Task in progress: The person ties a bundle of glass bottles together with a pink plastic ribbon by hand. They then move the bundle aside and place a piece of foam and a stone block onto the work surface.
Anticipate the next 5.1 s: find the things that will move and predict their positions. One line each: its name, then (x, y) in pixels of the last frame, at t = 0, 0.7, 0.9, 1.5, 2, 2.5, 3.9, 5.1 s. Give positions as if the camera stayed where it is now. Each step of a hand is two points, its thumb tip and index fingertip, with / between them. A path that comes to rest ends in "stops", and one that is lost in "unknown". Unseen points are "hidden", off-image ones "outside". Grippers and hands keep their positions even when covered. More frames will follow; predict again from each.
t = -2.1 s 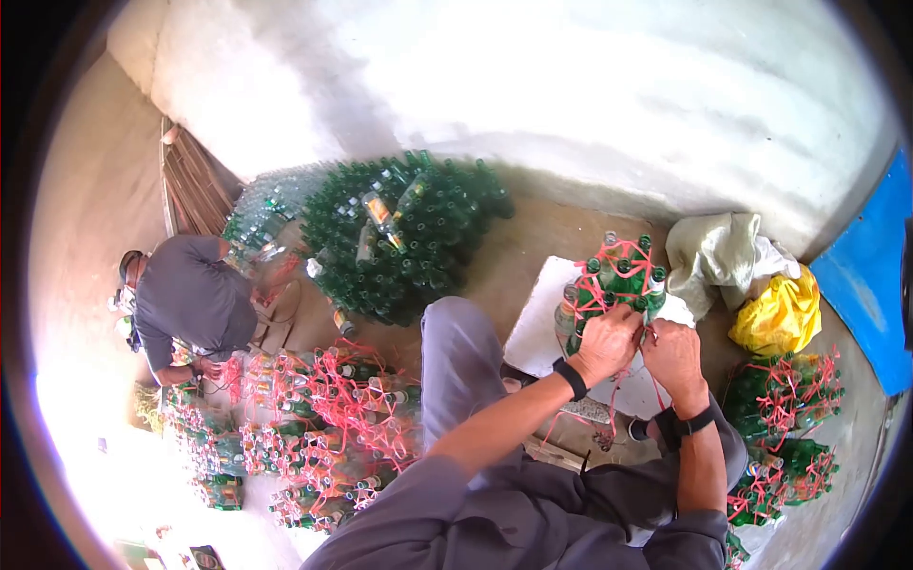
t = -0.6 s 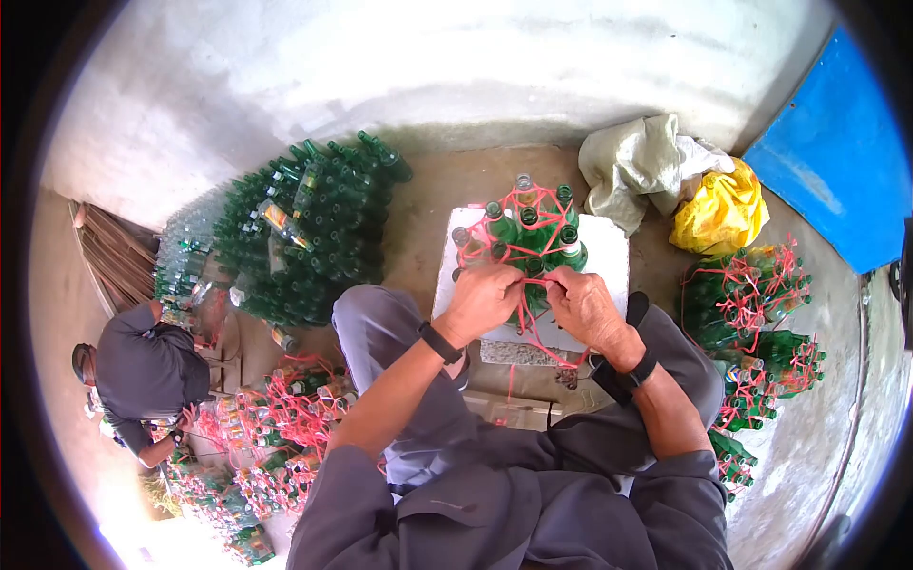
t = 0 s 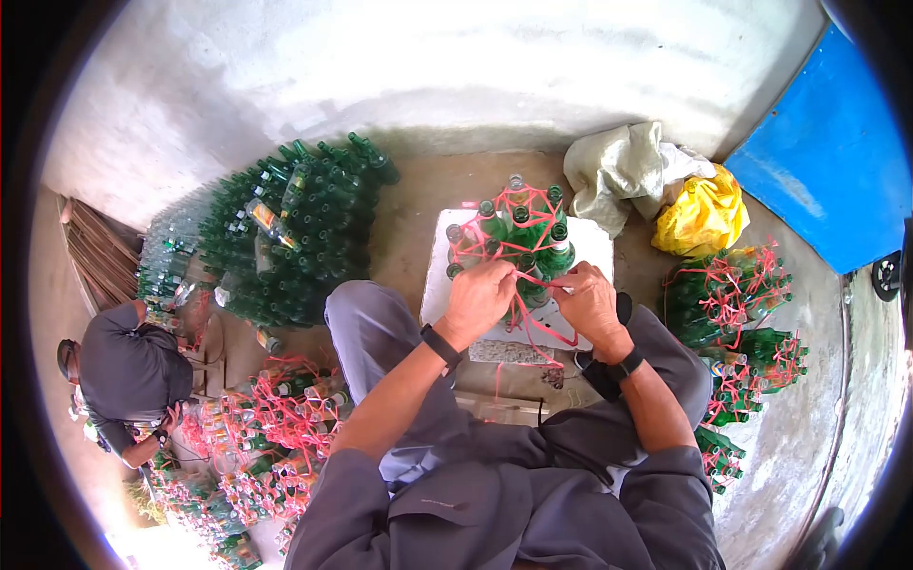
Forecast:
bundle of green glass bottles tied with pink ribbon: (511, 242) (510, 241) (510, 239) (510, 238) (501, 241) stops
right hand: (557, 285)/(556, 285) (525, 282)/(523, 283) (524, 281)/(520, 280) (520, 272)/(517, 268) (519, 270)/(513, 267) (522, 267)/(519, 268) (528, 271)/(530, 282) (525, 278)/(523, 284)

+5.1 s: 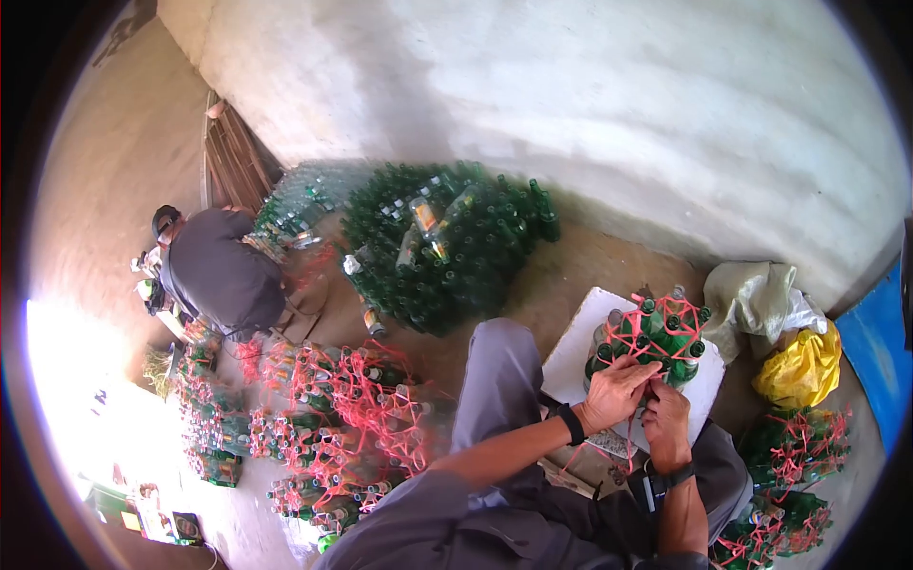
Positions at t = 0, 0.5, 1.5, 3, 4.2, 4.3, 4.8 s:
bundle of green glass bottles tied with pink ribbon: (649, 342) (656, 343) (661, 344) (671, 347) (664, 360) stops
right hand: (656, 378)/(653, 383) (656, 373)/(654, 378) (668, 403)/(667, 404) (665, 405)/(660, 418) (614, 419)/(615, 417) (611, 420)/(613, 418) (614, 446)/(619, 446)

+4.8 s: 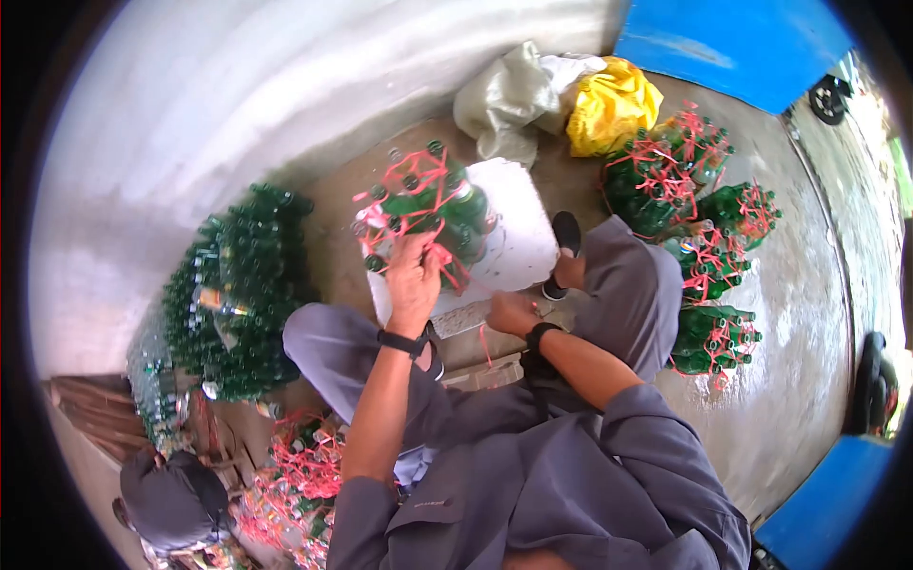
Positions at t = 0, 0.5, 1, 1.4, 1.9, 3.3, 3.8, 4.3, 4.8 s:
bundle of green glass bottles tied with pink ribbon: (425, 214) (412, 216) (409, 212) (384, 221) (393, 221) (390, 221) (377, 227) (400, 230) (411, 230)
left hand: (431, 252)/(433, 234) (428, 251)/(429, 235) (430, 253)/(427, 238) (430, 254)/(425, 236) (427, 260)/(419, 237) (430, 277)/(403, 244) (420, 298)/(399, 266) (350, 328)/(339, 309) (317, 330)/(309, 310)
right hand: (489, 313)/(494, 309) (490, 306)/(498, 303) (520, 232)/(526, 221) (397, 224)/(375, 207) (444, 258)/(433, 235) (451, 292)/(454, 277) (398, 247)/(399, 201) (388, 241)/(383, 177) (400, 236)/(399, 186)

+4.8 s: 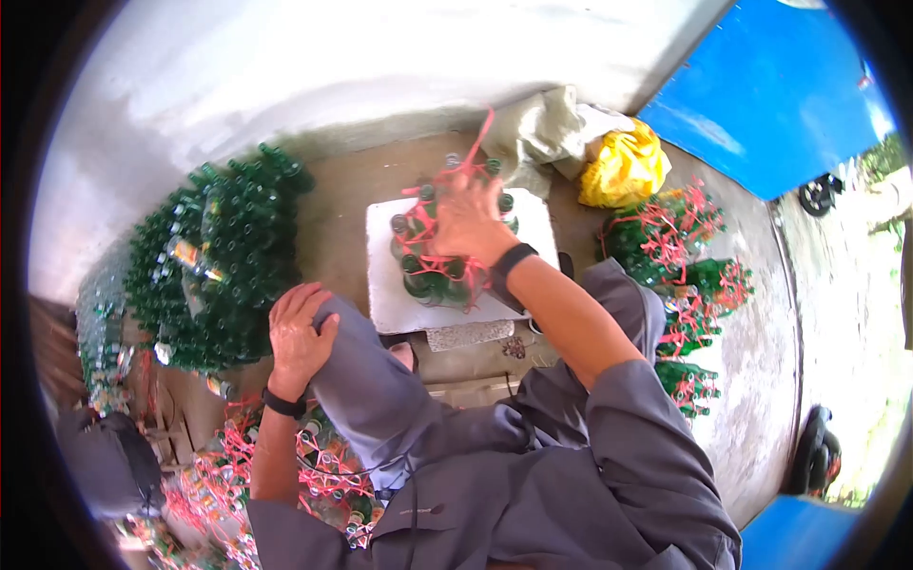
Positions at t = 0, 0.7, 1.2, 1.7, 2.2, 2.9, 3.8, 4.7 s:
bundle of green glass bottles tied with pink ribbon: (452, 239) (456, 233) (475, 232) (482, 230) (477, 228) (464, 229) (567, 207) (652, 297)
left hand: (331, 320)/(327, 296) (339, 311)/(336, 291) (342, 310)/(342, 288) (347, 305)/(346, 285) (347, 305)/(347, 285) (333, 303)/(331, 291) (344, 291)/(343, 279) (354, 288)/(354, 278)
right hand: (441, 243)/(450, 193) (438, 240)/(451, 208) (440, 242)/(452, 206) (446, 251)/(454, 213) (447, 253)/(451, 209) (453, 245)/(477, 222) (570, 210)/(587, 191) (658, 305)/(672, 300)

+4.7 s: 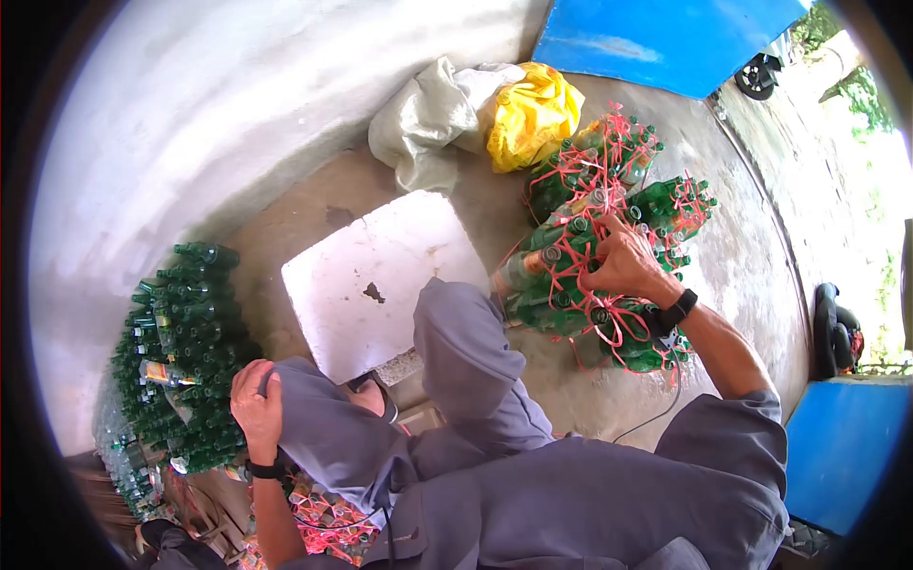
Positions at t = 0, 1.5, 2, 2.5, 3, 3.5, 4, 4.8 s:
bundle of green glass bottles tied with pink ribbon: (578, 274) (581, 355) (592, 337) (591, 347) (591, 360) stops
right hand: (587, 282)/(605, 267) (592, 382)/(599, 367) (607, 360)/(611, 344) (608, 373)/(612, 361) (606, 385)/(610, 373) (599, 389)/(603, 377) (595, 385)/(600, 371) (595, 393)/(589, 370)

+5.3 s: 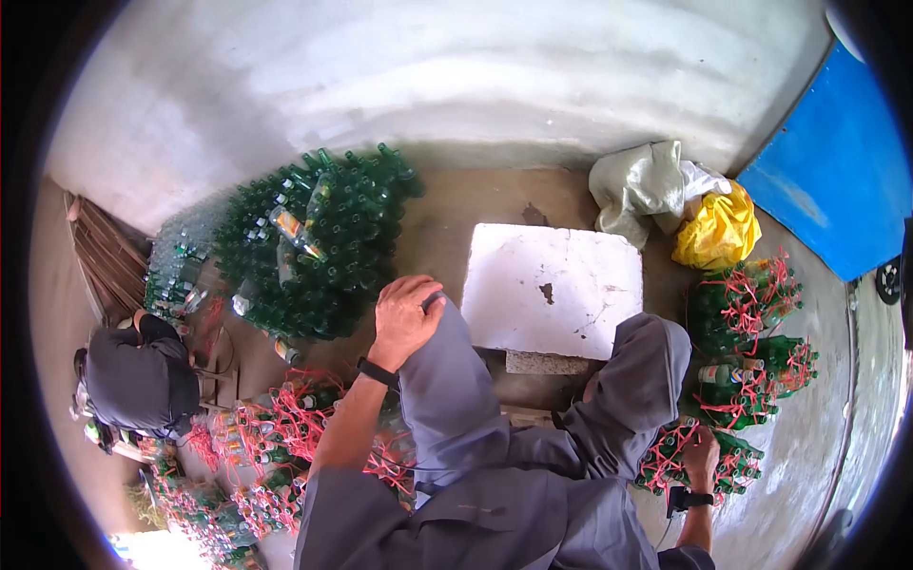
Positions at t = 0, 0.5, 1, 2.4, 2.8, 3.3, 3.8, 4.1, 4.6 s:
bundle of green glass bottles tied with pink ribbon: (675, 456) (660, 484) hidden hidden hidden hidden hidden hidden hidden
white foam board: (552, 289) (552, 289) (554, 290) (499, 275) (473, 261) (448, 238) (410, 231) (419, 236) (412, 245)
speckled stone block: (545, 363) (545, 363) (545, 363) (545, 363) (545, 363) (545, 363) (548, 295) stops
left hand: (437, 301)/(437, 288) (445, 311)/(443, 298) (530, 393)/(532, 377) (509, 335)/(511, 324) (479, 286)/(471, 261) (421, 241)/(416, 240) (390, 208)/(383, 212) (402, 218)/(396, 223) (394, 230)/(389, 236)
right hand: (691, 439)/(696, 428) (637, 384)/(630, 366) (603, 324)/(622, 317) (523, 308)/(526, 305) (462, 302)/(464, 300) (441, 305)/(439, 308) (578, 314)/(585, 316) (578, 316)/(589, 322) (591, 325)/(586, 344)

